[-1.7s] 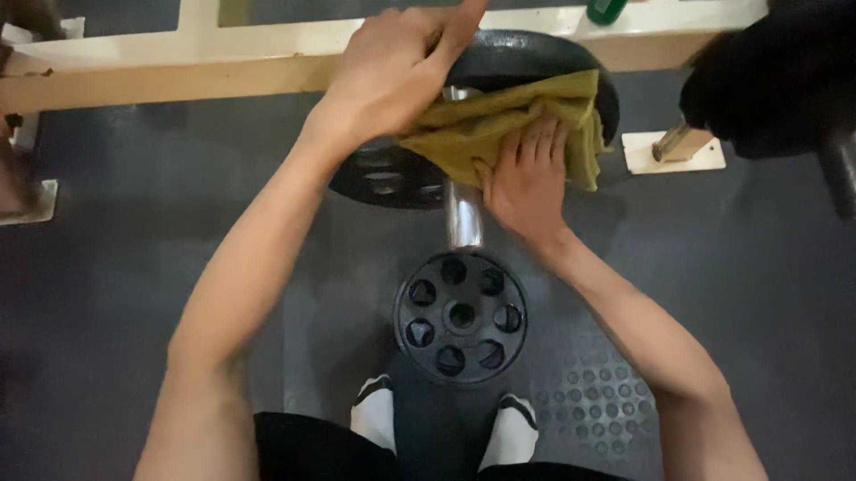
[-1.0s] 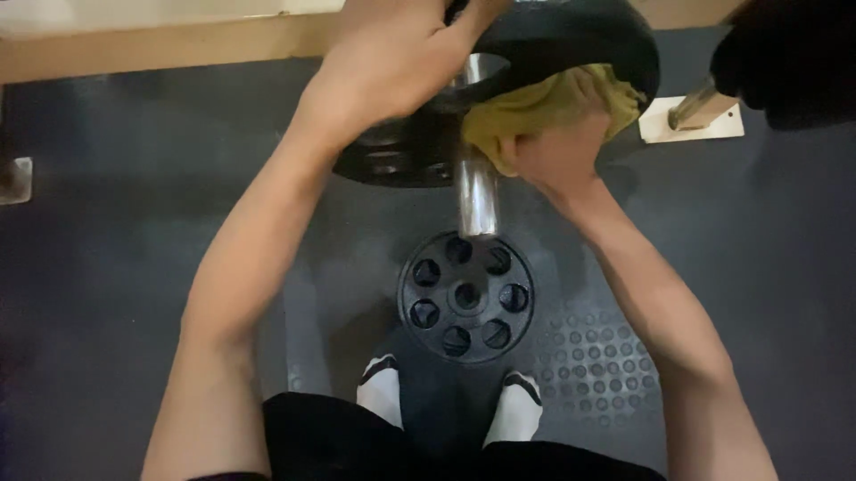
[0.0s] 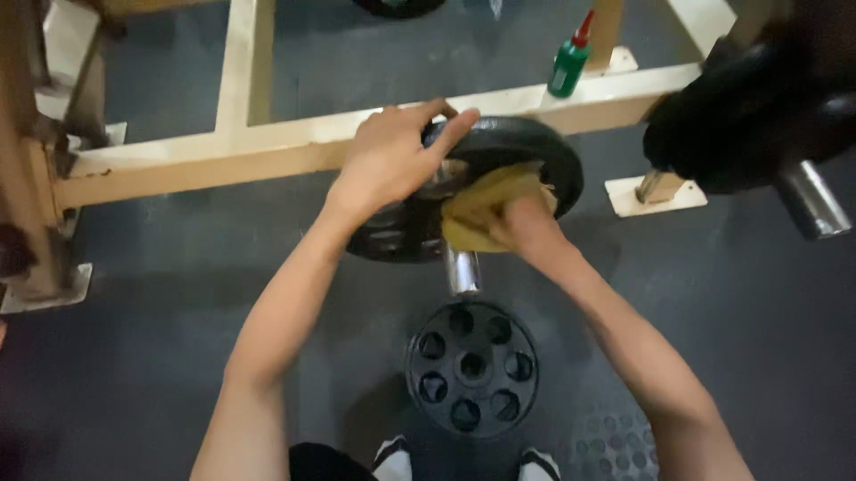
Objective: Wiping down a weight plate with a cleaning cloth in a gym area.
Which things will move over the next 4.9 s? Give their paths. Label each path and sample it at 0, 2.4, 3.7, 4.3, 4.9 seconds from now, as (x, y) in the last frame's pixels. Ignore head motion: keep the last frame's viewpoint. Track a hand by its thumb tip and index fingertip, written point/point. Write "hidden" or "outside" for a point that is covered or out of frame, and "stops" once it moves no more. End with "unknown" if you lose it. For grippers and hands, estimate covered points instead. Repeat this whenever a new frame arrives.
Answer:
yellow-green cleaning cloth: (490, 206) (499, 229) (590, 235) (503, 168) (521, 207)
right hand: (487, 199)/(490, 183) (464, 251)/(490, 218) (552, 217)/(562, 174) (504, 170)/(524, 120) (498, 235)/(512, 188)

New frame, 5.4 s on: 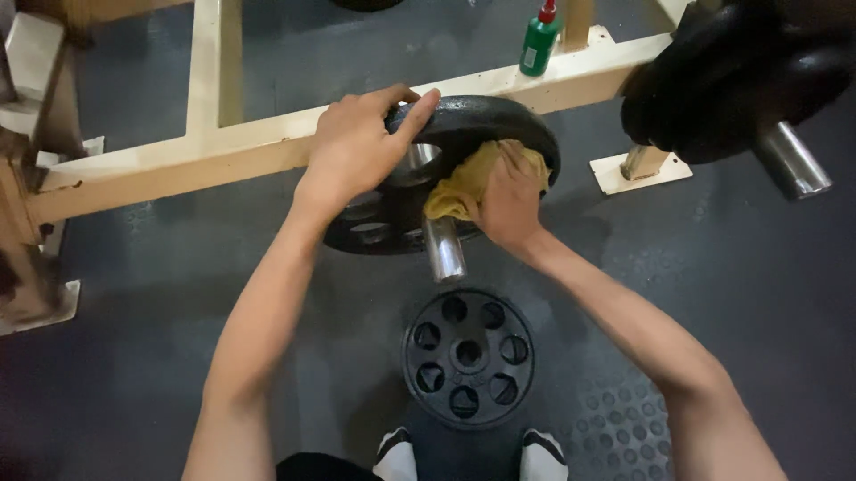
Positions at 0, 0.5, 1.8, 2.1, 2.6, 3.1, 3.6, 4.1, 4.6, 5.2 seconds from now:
yellow-green cleaning cloth: (481, 180) (471, 178) (533, 193) (534, 190) (502, 159) (479, 175) (466, 188) (515, 206) (491, 200) (475, 198)
large black weight plate: (439, 174) (434, 175) (455, 165) (461, 165) (455, 168) (442, 163) (455, 166) stops
left hand: (434, 102)/(417, 105) (425, 98)/(410, 105) (349, 135)/(361, 158) (332, 159)/(341, 178) (388, 91)/(396, 90) (434, 96)/(418, 96) (439, 98)/(424, 100) (437, 97)/(417, 101) stops
right hand: (461, 194)/(485, 146) (454, 195)/(468, 160) (533, 224)/(519, 165) (539, 223)/(517, 162) (501, 184)/(476, 157) (495, 212)/(477, 148) (488, 189)/(466, 145) (528, 228)/(537, 181) (504, 217)/(503, 178) (456, 222)/(494, 145)

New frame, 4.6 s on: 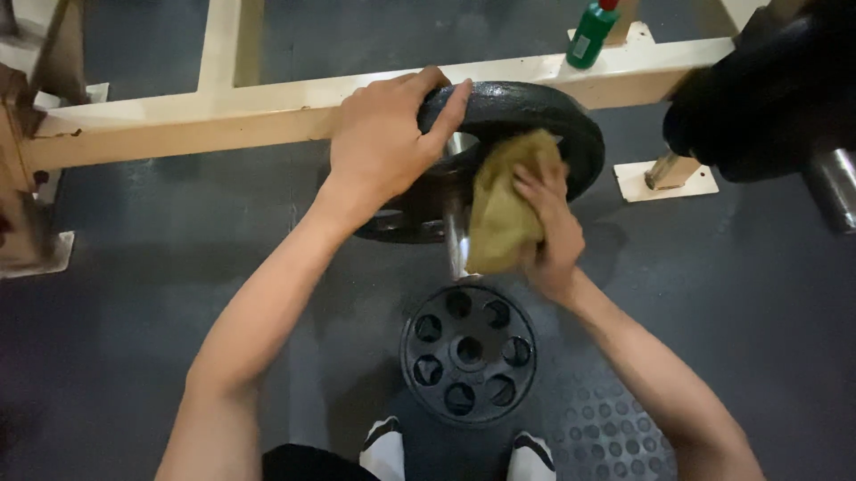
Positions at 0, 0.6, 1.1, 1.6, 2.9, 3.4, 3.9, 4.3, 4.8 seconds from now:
yellow-green cleaning cloth: (510, 200) (493, 200) (522, 189) (516, 191) (566, 183) (517, 191) (545, 193) (539, 189) (530, 184)
left hand: (468, 92)/(446, 92) (468, 93)/(443, 94) (467, 94)/(444, 94) (469, 97)/(444, 98) (473, 104)/(448, 106) (468, 121)/(438, 106) (398, 151)/(372, 130) (341, 183)/(348, 160) (443, 84)/(445, 76)
right hand: (521, 219)/(524, 179) (470, 223)/(521, 145) (488, 195)/(508, 170) (474, 161)/(490, 155) (522, 200)/(520, 171) (488, 191)/(508, 150) (527, 219)/(512, 182) (478, 211)/(516, 147) (478, 187)/(506, 147)

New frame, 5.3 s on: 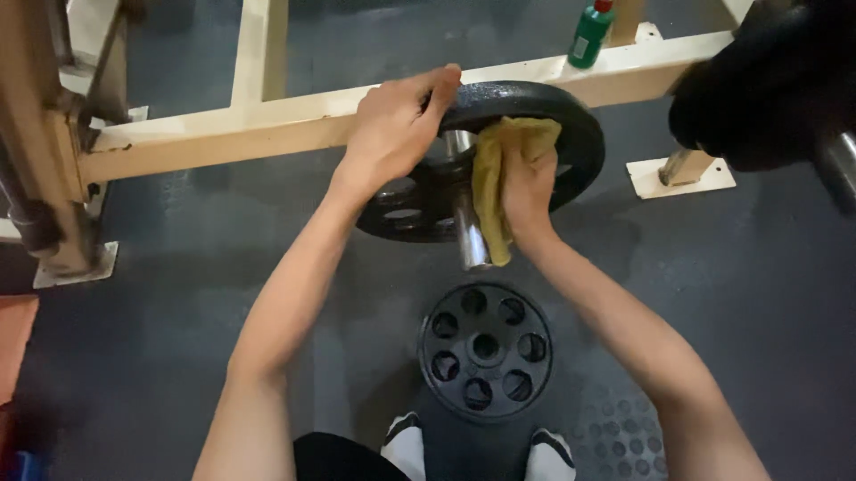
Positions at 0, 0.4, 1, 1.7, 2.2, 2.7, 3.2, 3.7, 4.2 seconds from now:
yellow-green cleaning cloth: (508, 171) (504, 175) (471, 194) (500, 178) (463, 186) (611, 172) (521, 192) (565, 144) (544, 208)
left hand: (455, 78)/(456, 82) (454, 75)/(453, 89) (444, 79)/(452, 82) (445, 79)/(451, 83) (451, 79)/(455, 81) (479, 110)/(455, 83) stops
right hand: (508, 138)/(509, 128) (511, 143)/(502, 139) (469, 227)/(451, 163) (468, 206)/(445, 161) (468, 196)/(459, 174) (559, 193)/(554, 149) (534, 181)/(530, 158) (567, 175)/(568, 133) (511, 209)/(538, 184)

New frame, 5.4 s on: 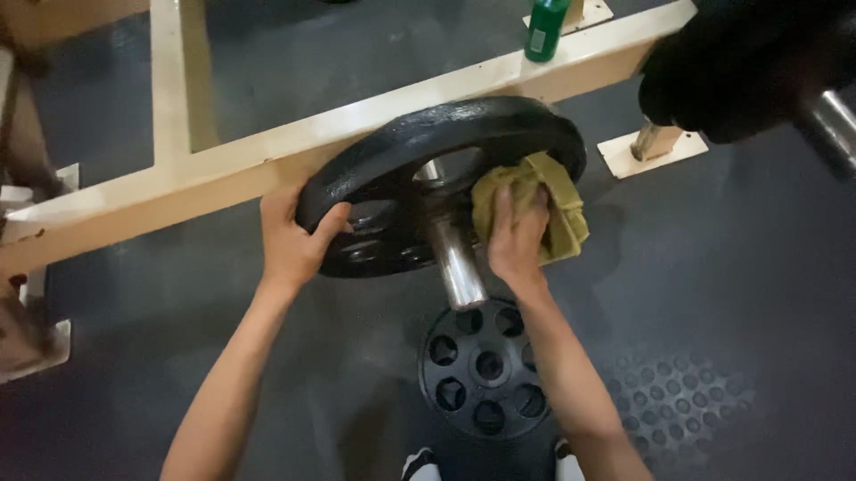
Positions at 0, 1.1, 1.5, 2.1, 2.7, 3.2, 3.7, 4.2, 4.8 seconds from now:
yellow-green cleaning cloth: (531, 204) (412, 213) (373, 237) (361, 238) (459, 179) (401, 220) (441, 214) (386, 226) (420, 217)
large black weight plate: (443, 187) (416, 196) (411, 195) (416, 190) (422, 191) (422, 191) (436, 193) (428, 185) (437, 189)
left hand: (348, 205)/(336, 184) (321, 165)/(348, 149) (326, 166)/(355, 154) (322, 160)/(349, 141) (326, 163)/(354, 152) (316, 167)/(343, 150) (337, 168)/(357, 153) (343, 188)/(331, 151) (318, 210)/(313, 177)
right hand: (504, 187)/(496, 180) (357, 243)/(366, 210) (328, 275)/(338, 225) (313, 267)/(336, 216) (435, 168)/(427, 160) (327, 229)/(382, 182) (381, 217)/(388, 198) (342, 259)/(338, 242) (438, 222)/(445, 195)

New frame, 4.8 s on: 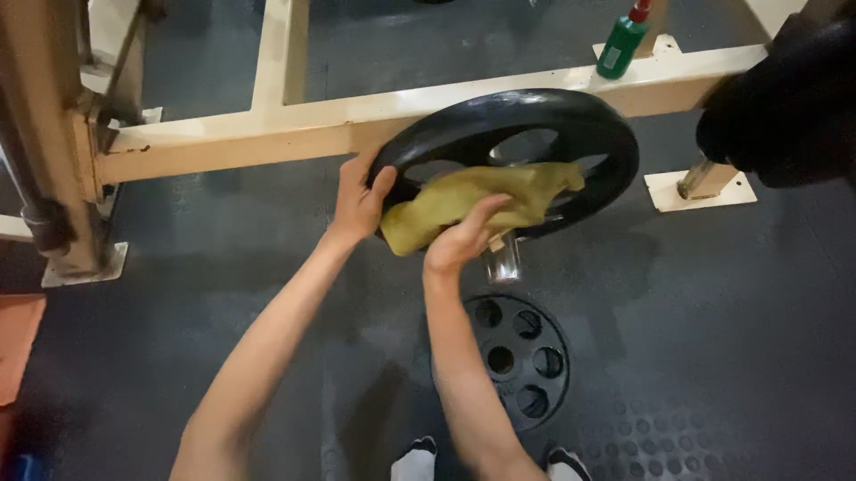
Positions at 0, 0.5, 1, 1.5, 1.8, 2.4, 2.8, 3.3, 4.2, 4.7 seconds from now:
yellow-green cleaning cloth: (475, 198) (474, 206) (468, 204) (462, 185) (449, 184) (425, 201) (418, 217) (458, 252) (535, 181) (486, 191)
left hand: (393, 166)/(393, 137) (364, 211)/(371, 175) (385, 238)/(386, 227) (375, 118)/(409, 114) (405, 143)/(417, 139) (397, 140)/(414, 132) (391, 142)/(407, 127) (384, 149)/(405, 108) (433, 124)/(443, 119) (415, 129)/(438, 124)
right hand: (494, 203)/(500, 183) (481, 216)/(484, 191) (437, 217)/(437, 202) (396, 186)/(440, 154) (407, 187)/(454, 158) (387, 201)/(418, 163) (436, 188)/(420, 176) (488, 177)/(467, 159) (480, 178)/(510, 154) (413, 200)/(446, 168)

